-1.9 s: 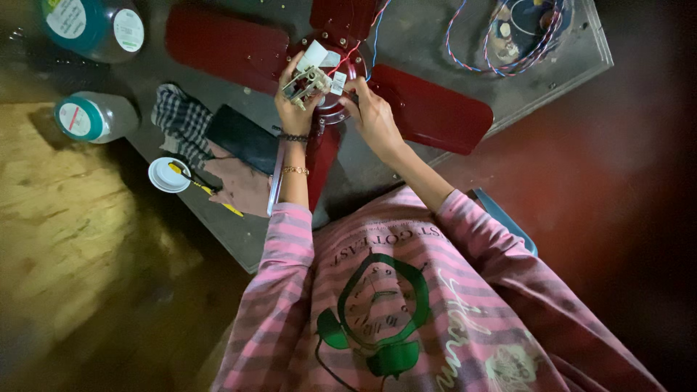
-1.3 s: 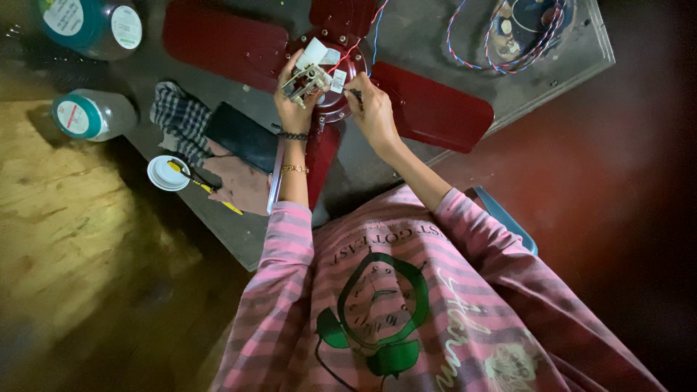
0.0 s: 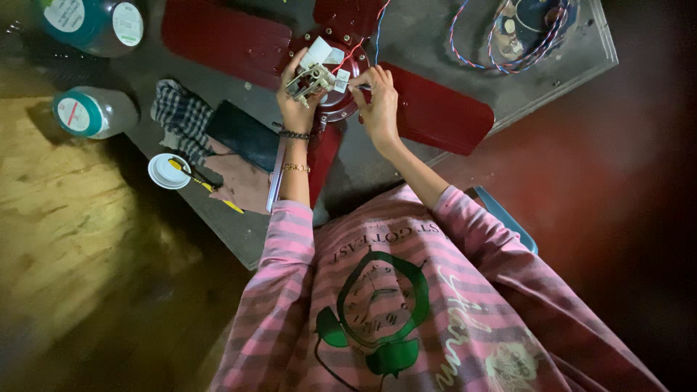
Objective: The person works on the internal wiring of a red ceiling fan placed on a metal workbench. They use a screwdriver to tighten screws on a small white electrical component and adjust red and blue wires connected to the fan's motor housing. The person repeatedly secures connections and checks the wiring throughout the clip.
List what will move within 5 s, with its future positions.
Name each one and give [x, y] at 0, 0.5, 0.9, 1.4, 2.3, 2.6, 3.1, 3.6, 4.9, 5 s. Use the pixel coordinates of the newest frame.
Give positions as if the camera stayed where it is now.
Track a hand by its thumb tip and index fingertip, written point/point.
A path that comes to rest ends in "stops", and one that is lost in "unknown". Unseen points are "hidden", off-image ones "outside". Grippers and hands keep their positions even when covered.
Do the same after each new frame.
red ceiling fan: [329, 74] [330, 75] [330, 74] [328, 75] [326, 76] [320, 80] stops
left hand: [331, 89]/[302, 53] [329, 89]/[303, 52] [327, 89]/[302, 53] [326, 92]/[302, 54] [327, 91]/[300, 54] [319, 94]/[282, 80] [320, 95]/[319, 95] [320, 91]/[321, 90] [319, 97]/[320, 97] [319, 98]/[320, 96]
right hand: [353, 90]/[357, 83] [354, 84]/[358, 84] [353, 86]/[359, 83] [356, 88]/[358, 82] [373, 88]/[370, 74] [365, 95]/[364, 82] [364, 88]/[367, 75] [377, 81]/[369, 78] [347, 74]/[345, 66] [340, 74]/[342, 69]

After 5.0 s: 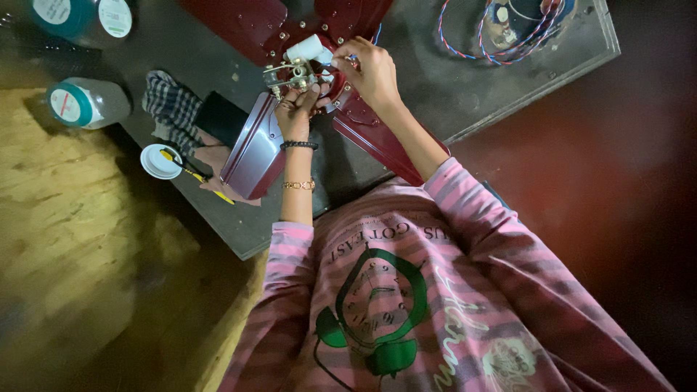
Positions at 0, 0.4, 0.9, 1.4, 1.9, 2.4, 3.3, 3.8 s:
left hand: [315, 87]/[316, 85] [315, 86]/[317, 84] [315, 87]/[316, 83] [307, 85]/[311, 84] [311, 84]/[309, 84] [318, 102]/[322, 98] [334, 92]/[336, 89] [317, 93]/[319, 86]
right hand: [336, 61]/[338, 56] [335, 69]/[338, 64] [332, 72]/[334, 65] [329, 67]/[332, 63] [329, 65]/[330, 60] [338, 67]/[339, 58] [349, 86]/[347, 80] [337, 79]/[335, 74]

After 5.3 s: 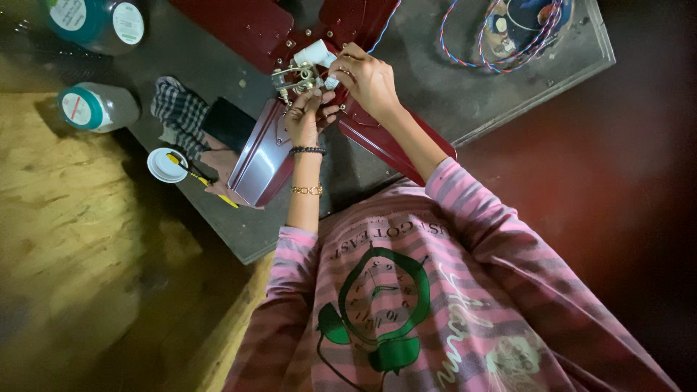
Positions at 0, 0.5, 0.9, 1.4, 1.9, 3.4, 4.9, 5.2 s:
red ceiling fan: [314, 74] [313, 75] [315, 73] [319, 70] stops
twisted red, blue and white cable: [480, 61] [478, 59] [481, 59] [486, 51] [493, 50] stops
right hand: [335, 73]/[334, 69] [333, 74]/[333, 69] [339, 75]/[341, 68] [349, 86]/[350, 77] [345, 81]/[346, 74] [341, 80]/[344, 73] stops

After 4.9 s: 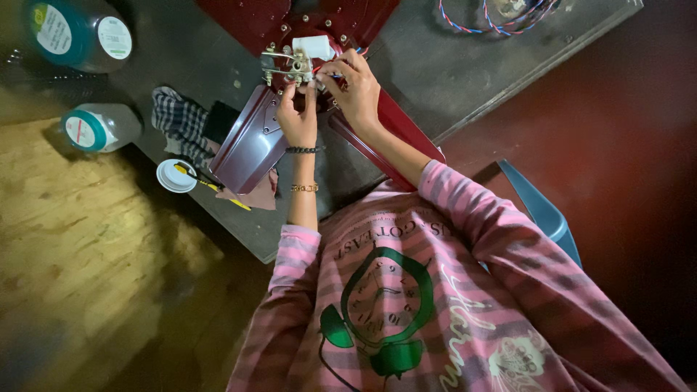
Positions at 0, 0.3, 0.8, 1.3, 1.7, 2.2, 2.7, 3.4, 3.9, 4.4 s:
twisted red, blue and white cable: [485, 23] [486, 24] [483, 19] [467, 24] [462, 27] [464, 27] [468, 29] [470, 31] [472, 31] [478, 29]
left hand: [312, 84]/[308, 81] [313, 82]/[307, 80] [349, 116]/[343, 100] [349, 112]/[347, 103] [346, 104]/[341, 100] [337, 110]/[340, 96] [344, 112]/[341, 103] [342, 110]/[340, 102] [340, 113]/[336, 106] [337, 109]/[331, 109]
right hand: [321, 77]/[326, 69] [323, 77]/[326, 66] [359, 103]/[357, 94] [362, 107]/[361, 99] [355, 106]/[355, 100] stops

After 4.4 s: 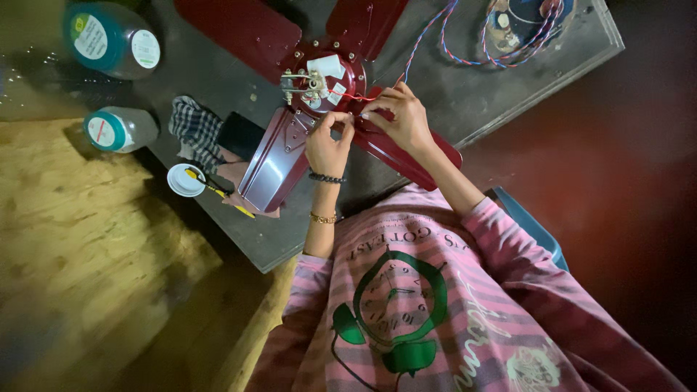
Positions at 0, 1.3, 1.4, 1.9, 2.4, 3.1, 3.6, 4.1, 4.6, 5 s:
left hand: [352, 119]/[346, 119] [321, 108]/[324, 101] stops
right hand: [370, 118]/[368, 109] [343, 94]/[343, 88] [343, 95]/[343, 90] [344, 97]/[346, 93] [341, 96]/[345, 93] [340, 98]/[341, 94] [342, 95]/[343, 92] stops

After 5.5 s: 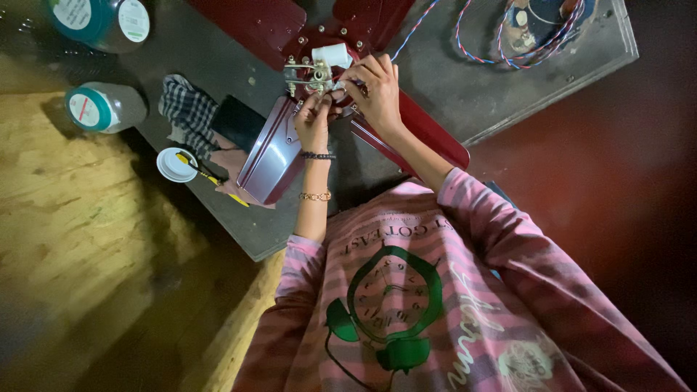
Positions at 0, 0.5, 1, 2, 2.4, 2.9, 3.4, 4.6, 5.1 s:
red ceiling fan: [327, 74] [326, 71] [326, 71] [316, 61] stops
twisted red, blue and white cable: [499, 56] [497, 52] [489, 54] [460, 49] stops
left hand: [328, 97]/[330, 89] [351, 113]/[343, 97] [354, 111]/[351, 109] [324, 97]/[328, 72] [330, 105]/[332, 75] [331, 104]/[333, 73] [331, 106]/[333, 76] [334, 93]/[332, 72] [338, 85]/[341, 84]
right hand: [345, 84]/[346, 79] [360, 104]/[363, 97] [364, 109]/[367, 103] [359, 113]/[352, 103] [349, 97]/[343, 93] [348, 94]/[342, 91] [346, 101]/[346, 92] [340, 100]/[349, 91] [338, 102]/[348, 85]

